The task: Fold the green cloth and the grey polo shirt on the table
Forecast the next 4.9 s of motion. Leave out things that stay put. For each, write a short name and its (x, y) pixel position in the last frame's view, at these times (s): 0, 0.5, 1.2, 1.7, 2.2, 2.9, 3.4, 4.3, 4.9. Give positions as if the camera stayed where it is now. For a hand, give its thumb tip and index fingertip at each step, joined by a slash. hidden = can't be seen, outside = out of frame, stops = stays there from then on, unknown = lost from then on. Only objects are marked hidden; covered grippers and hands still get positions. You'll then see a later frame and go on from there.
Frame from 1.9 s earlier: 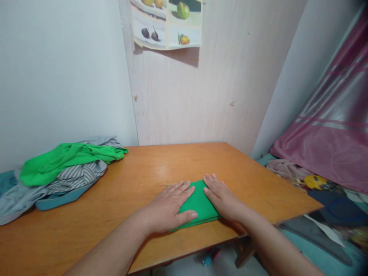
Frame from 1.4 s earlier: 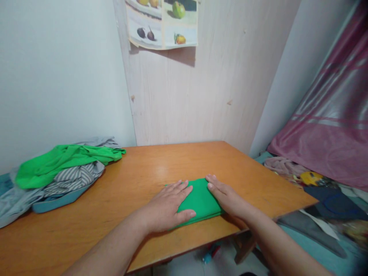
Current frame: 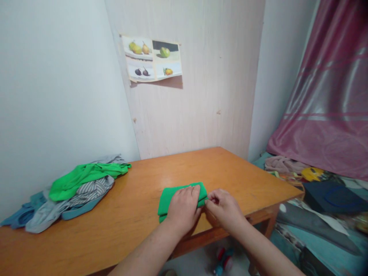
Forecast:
folded green cloth: (179, 197) (199, 208) (200, 221) (198, 224) (200, 219) (182, 198) (193, 198) (191, 201) (194, 200)
left hand: (201, 209)/(201, 189) (197, 195)/(197, 182) (190, 203)/(193, 192) (185, 199)/(190, 189) (180, 194)/(182, 188) (162, 191)/(162, 195) (175, 203)/(170, 207) (165, 196)/(167, 194) (172, 198)/(176, 197)
right hand: (208, 201)/(210, 205) (211, 199)/(207, 179) (215, 214)/(214, 183) (216, 211)/(214, 187) (210, 219)/(201, 203) (210, 185)/(207, 185) (208, 181)/(205, 184) (193, 198)/(195, 184) (196, 197)/(196, 185)

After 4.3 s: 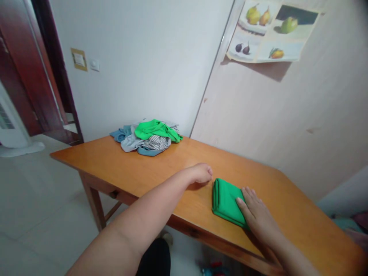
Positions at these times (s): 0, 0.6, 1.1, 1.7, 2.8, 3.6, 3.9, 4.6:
left hand: (210, 181)/(212, 181) (213, 187)/(218, 189) (215, 186)/(218, 188) (214, 185)/(217, 187) (214, 183)/(219, 186) (215, 182)/(217, 184) (215, 182)/(217, 185) (216, 171)/(219, 172)
right hand: (238, 203)/(242, 190) (241, 204)/(242, 191) (228, 194)/(228, 182) (225, 199)/(226, 183) unknown

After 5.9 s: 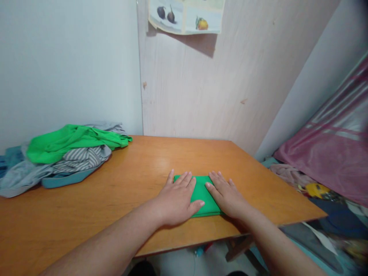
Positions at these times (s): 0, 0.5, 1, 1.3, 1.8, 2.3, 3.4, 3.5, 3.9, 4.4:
folded green cloth: (200, 195) (200, 195) (200, 195) (200, 195) (200, 195) (200, 195) (192, 197) (193, 196) (205, 175) (224, 153)
right hand: (207, 186)/(209, 175) (206, 185)/(209, 173) (183, 187)/(187, 170) (176, 198)/(179, 178) (176, 200)/(178, 181) (179, 197)/(181, 177) (196, 215)/(195, 196) (195, 222)/(193, 201) (205, 190)/(203, 181) (221, 162)/(220, 156)

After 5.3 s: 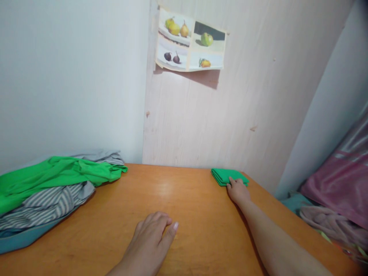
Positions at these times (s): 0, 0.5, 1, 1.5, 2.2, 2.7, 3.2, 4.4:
bright green shirt: (57, 175) (57, 175) (57, 175) (57, 175) (57, 175) (57, 175) (57, 175) (57, 210)
left hand: (176, 226)/(174, 231) (176, 227)/(174, 232) (176, 227)/(174, 232) (176, 225)/(174, 231) (176, 222)/(174, 229) (175, 216)/(172, 225) (114, 183)/(119, 182) (152, 223)/(147, 204)
right hand: (228, 184)/(230, 178) (227, 183)/(230, 176) (225, 183)/(227, 176) (228, 183)/(227, 183) (210, 202)/(211, 206) (201, 211)/(204, 220) (200, 211)/(202, 218) (199, 213)/(201, 220)

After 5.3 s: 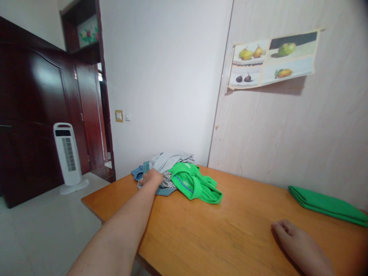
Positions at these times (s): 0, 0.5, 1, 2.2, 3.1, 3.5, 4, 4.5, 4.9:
bright green shirt: (195, 183) (195, 183) (195, 183) (195, 183) (189, 177) (186, 162) (181, 165) stops
grey polo shirt: (162, 163) (174, 160) (241, 222) (264, 241) (280, 237) (279, 233) (285, 239) (298, 247) (290, 241)
left hand: (161, 174)/(158, 172) (197, 156)/(198, 153) (273, 218)/(273, 218) (248, 223)/(248, 224) (213, 203)/(209, 195) (187, 154)/(185, 154) (257, 235)/(253, 220) (253, 224)/(257, 205) (239, 195)/(246, 192)

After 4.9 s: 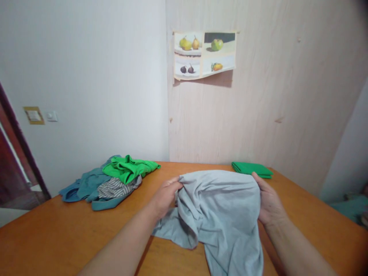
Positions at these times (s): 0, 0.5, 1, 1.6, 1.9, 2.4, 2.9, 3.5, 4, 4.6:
grey polo shirt: (220, 215) (205, 241) (202, 246) (202, 242) (202, 242) (202, 245) stops
left hand: (185, 186)/(193, 181) (187, 194)/(187, 199) (188, 209)/(187, 215) (192, 209)/(193, 207) (192, 209)/(194, 209) (201, 209)/(200, 211) (206, 211)/(202, 209) (205, 207)/(202, 207) (201, 208)/(199, 208) (201, 209)/(201, 212)
right hand: (250, 174)/(240, 183) (245, 176)/(231, 184) (209, 214)/(206, 219) (206, 207)/(203, 208) (205, 207)/(202, 206) (208, 211)/(205, 205) (208, 204)/(210, 207) (208, 206)/(210, 209) (206, 209)/(208, 211) (207, 210)/(208, 213)

